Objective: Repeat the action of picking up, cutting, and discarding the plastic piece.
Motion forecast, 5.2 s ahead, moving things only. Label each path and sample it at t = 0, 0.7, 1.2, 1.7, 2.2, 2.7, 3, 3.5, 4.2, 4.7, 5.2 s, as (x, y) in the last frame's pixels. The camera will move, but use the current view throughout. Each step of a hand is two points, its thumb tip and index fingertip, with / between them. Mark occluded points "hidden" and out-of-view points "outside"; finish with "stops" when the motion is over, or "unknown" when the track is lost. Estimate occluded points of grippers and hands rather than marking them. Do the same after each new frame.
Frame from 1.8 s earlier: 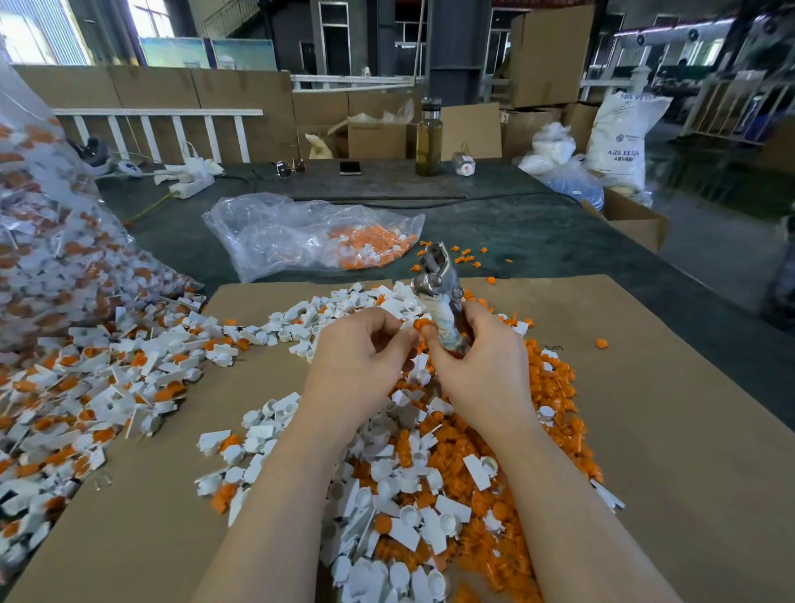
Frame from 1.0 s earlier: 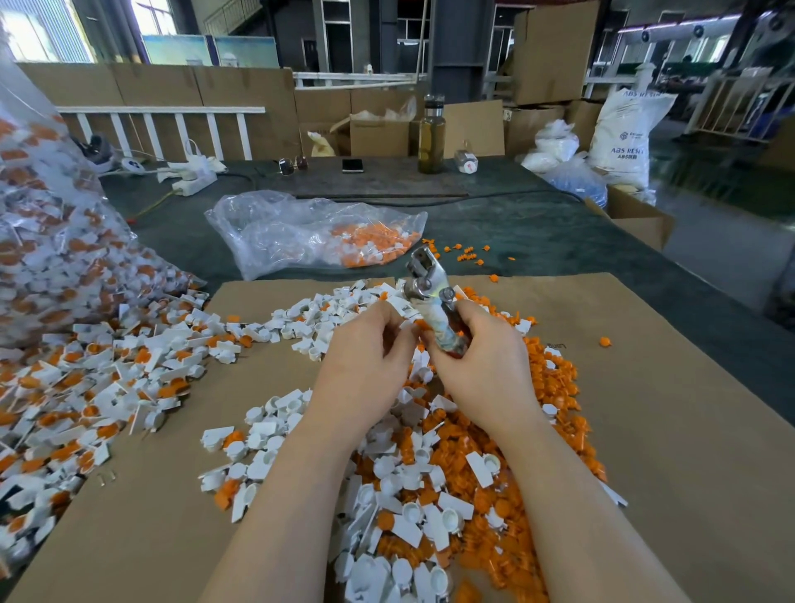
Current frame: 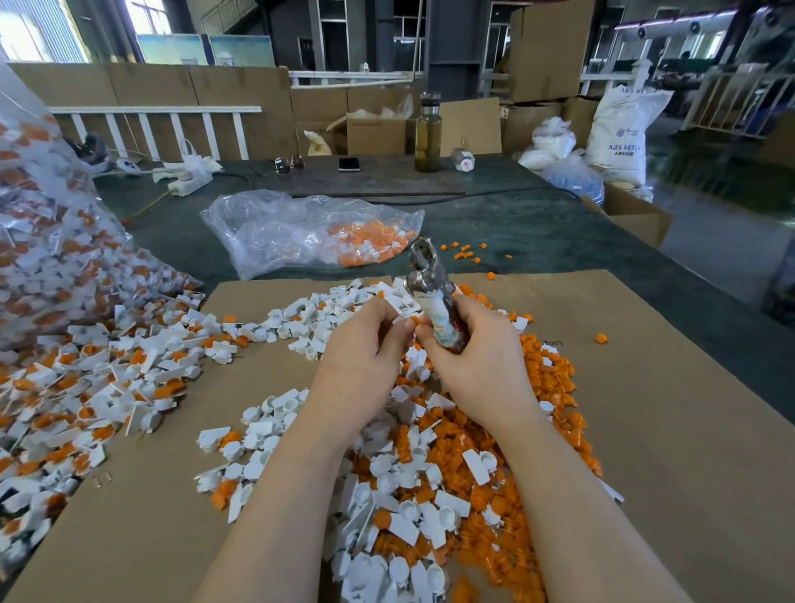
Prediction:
metal cutting pliers with taped red handles: (437, 305) (450, 301) (428, 331) (419, 334) (432, 328) (438, 324) (438, 325) (434, 325) (439, 309) (450, 302) (451, 300)
small white and orange plastic piece: (414, 321) (396, 310) (383, 302) (381, 300) (261, 292) hidden hidden hidden hidden hidden hidden
left hand: (406, 313)/(401, 338) (394, 307)/(391, 330) (374, 298)/(376, 320) (373, 296)/(376, 320) (260, 293)/(271, 297) (188, 337)/(197, 325) (345, 322)/(345, 314) (385, 355)/(387, 341) (406, 345)/(400, 322) (356, 365)/(342, 354) (341, 353)/(352, 343)
right hand: (416, 324)/(425, 318) (425, 330)/(425, 322) (412, 369)/(414, 359) (417, 367)/(408, 364) (423, 354)/(426, 353) (431, 346)/(440, 351) (433, 350)/(443, 350) (428, 348)/(441, 350) (416, 329)/(426, 326) (430, 324)/(440, 311) (432, 323)/(439, 307)

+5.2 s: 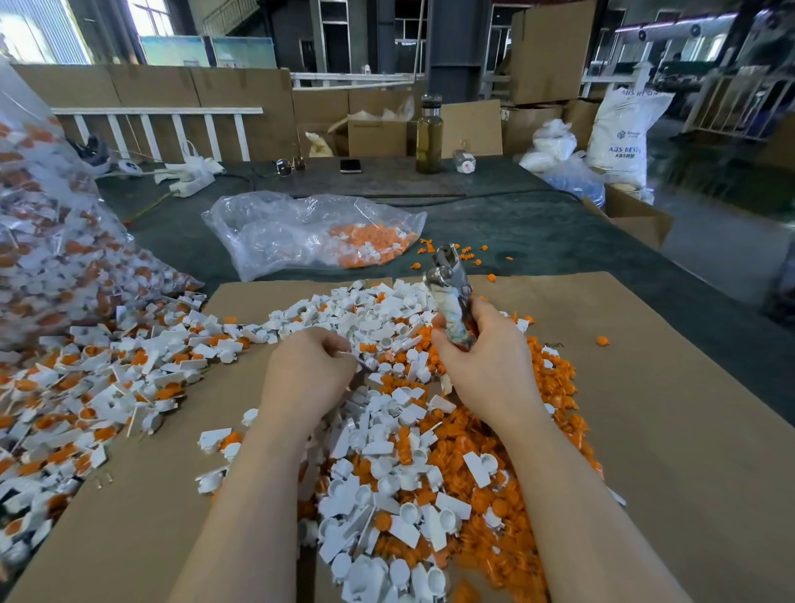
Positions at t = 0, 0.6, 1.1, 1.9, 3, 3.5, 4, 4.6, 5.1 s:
metal cutting pliers with taped red handles: (452, 302) (452, 302) (451, 301) (448, 301) (437, 304) (433, 321) (422, 334) (425, 329) (425, 328)
small white and orange plastic piece: hidden hidden hidden (416, 321) (416, 320) (387, 302) (382, 297) (262, 306) hidden
left hand: (342, 354)/(352, 345) (342, 346)/(357, 347) (369, 361)/(358, 371) (412, 334)/(401, 329) (416, 315)/(404, 326) (387, 305)/(383, 309) (383, 305)/(381, 306) (267, 311)/(273, 308) (192, 332)/(198, 322)
right hand: (433, 325)/(440, 309) (432, 325)/(443, 315) (432, 324)/(439, 314) (421, 319)/(433, 315) (422, 329)/(428, 329) (417, 355)/(418, 343) (414, 366)/(406, 366) (419, 356)/(420, 355) (417, 353)/(425, 351)

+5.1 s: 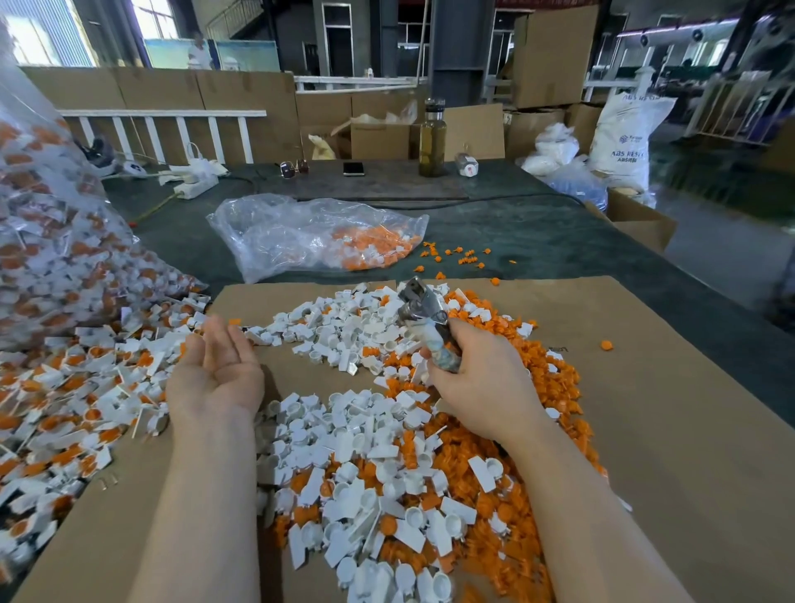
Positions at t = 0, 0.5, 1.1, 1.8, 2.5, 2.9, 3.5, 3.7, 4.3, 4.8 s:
metal cutting pliers with taped red handles: (430, 331) (413, 333) (411, 319) (449, 311) (435, 326) (443, 311) (439, 303) (449, 292) (434, 289) (431, 289)
left hand: (198, 334)/(203, 324) (447, 356)/(434, 337) (373, 297)/(361, 304) (313, 370)/(317, 332) (376, 365)/(393, 335) (381, 350)/(381, 350) (399, 358)/(385, 353) (394, 350)/(390, 354) (399, 331)/(395, 326) (414, 330)/(409, 330)
right hand: (422, 357)/(430, 354) (421, 375)/(427, 355) (421, 349)/(427, 326) (461, 353)/(465, 348) (443, 356)/(451, 343) (445, 338)/(456, 335) (429, 333)/(442, 338) (438, 327)/(443, 330) (427, 329)/(433, 319) (421, 321)/(436, 325)

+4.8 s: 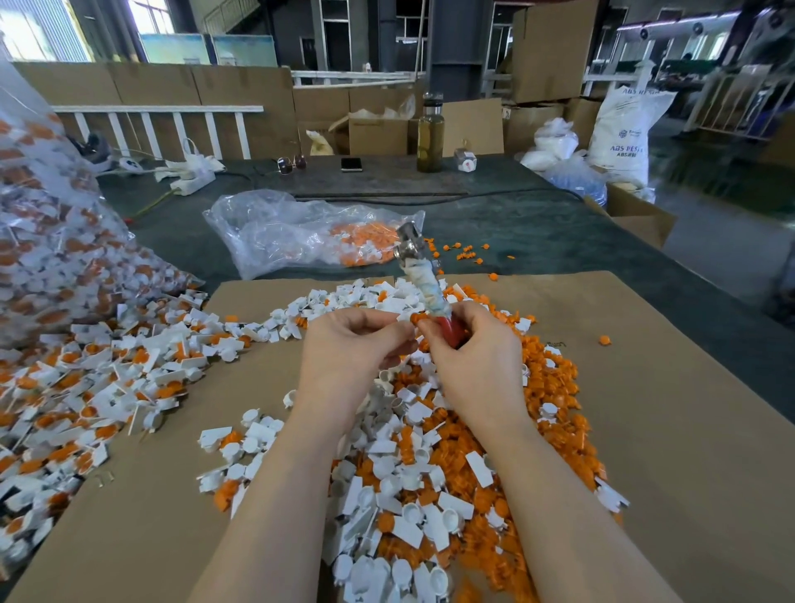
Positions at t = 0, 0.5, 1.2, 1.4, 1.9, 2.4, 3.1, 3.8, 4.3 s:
metal cutting pliers with taped red handles: (427, 285) (424, 281) (416, 288) (409, 294) (425, 287) (419, 290) (422, 285) (409, 329) (401, 328)
small white and orange plastic piece: (412, 320) (414, 319) (410, 319) (409, 320) (392, 309) (386, 310) (406, 319) (360, 296) (357, 295)
left hand: (411, 326)/(405, 326) (416, 324)/(414, 325) (411, 313)/(403, 322) (411, 318)/(404, 324) (392, 315)/(386, 318) (387, 311)/(381, 315) (401, 314)/(398, 319) (356, 301)/(357, 302) (353, 301)/(356, 302)
right hand: (417, 316)/(433, 321) (420, 318)/(429, 321) (418, 325)/(422, 309) (417, 329)/(420, 305) (420, 333)/(417, 320) (413, 332)/(412, 324) (412, 322)/(418, 320) (407, 371)/(417, 355) (420, 367)/(412, 373)

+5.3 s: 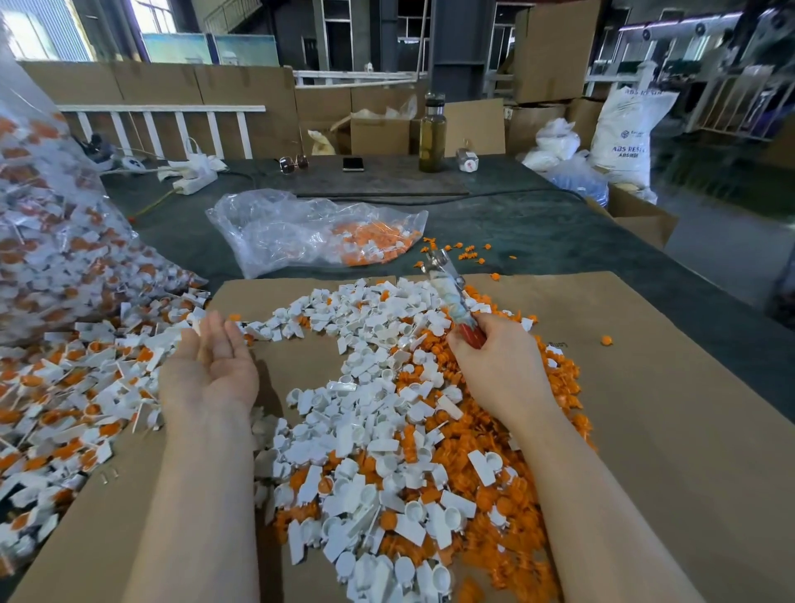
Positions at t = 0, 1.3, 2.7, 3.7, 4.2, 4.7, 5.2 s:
metal cutting pliers with taped red handles: (451, 296) (431, 332) (443, 278) (440, 277) (434, 295) (411, 328) (406, 325)
small white and orange plastic piece: hidden (394, 343) (422, 327) (417, 323) (387, 302) (366, 291) (365, 294)
left hand: (193, 336)/(196, 324) (390, 337)/(391, 344) (422, 327)/(428, 328) (420, 318)/(413, 326) (386, 305)/(385, 305) (361, 297)/(363, 297) (362, 299)/(366, 298)
right hand: (451, 322)/(458, 347) (449, 356)/(463, 357) (428, 328)/(443, 303) (428, 324)/(438, 295) (424, 347)/(422, 336) (410, 382)/(412, 367) (423, 374)/(413, 377)

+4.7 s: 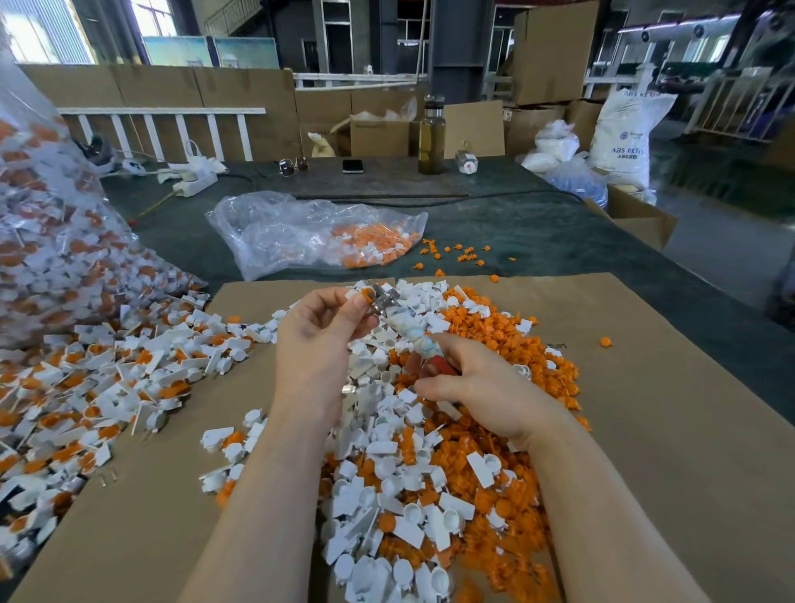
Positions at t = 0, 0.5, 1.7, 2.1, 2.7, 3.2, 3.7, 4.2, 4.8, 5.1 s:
metal cutting pliers with taped red handles: (410, 329) (405, 327) (454, 297) (448, 299) (436, 299) (464, 285) (462, 284) (452, 281) (462, 276) (457, 278)
small orange plastic cap: hidden hidden hidden hidden hidden (452, 317) (447, 317) (424, 323) (431, 313) (429, 311)
left hand: (360, 299)/(362, 299) (361, 301)/(365, 300) (380, 327)/(379, 320) (415, 367)/(415, 363) (419, 339)/(415, 339) (401, 382)/(449, 383) (419, 375)/(422, 372) (414, 325)/(412, 326) (419, 325)/(417, 325) (422, 320)/(419, 322)
right hand: (410, 384)/(411, 369) (422, 375)/(412, 379) (450, 329)/(449, 344) (443, 329)/(448, 344) (421, 334)/(422, 336) (450, 315)/(446, 322) (446, 313)/(442, 317) (431, 315)/(438, 314) (437, 310)/(443, 306) (435, 310)/(443, 307)

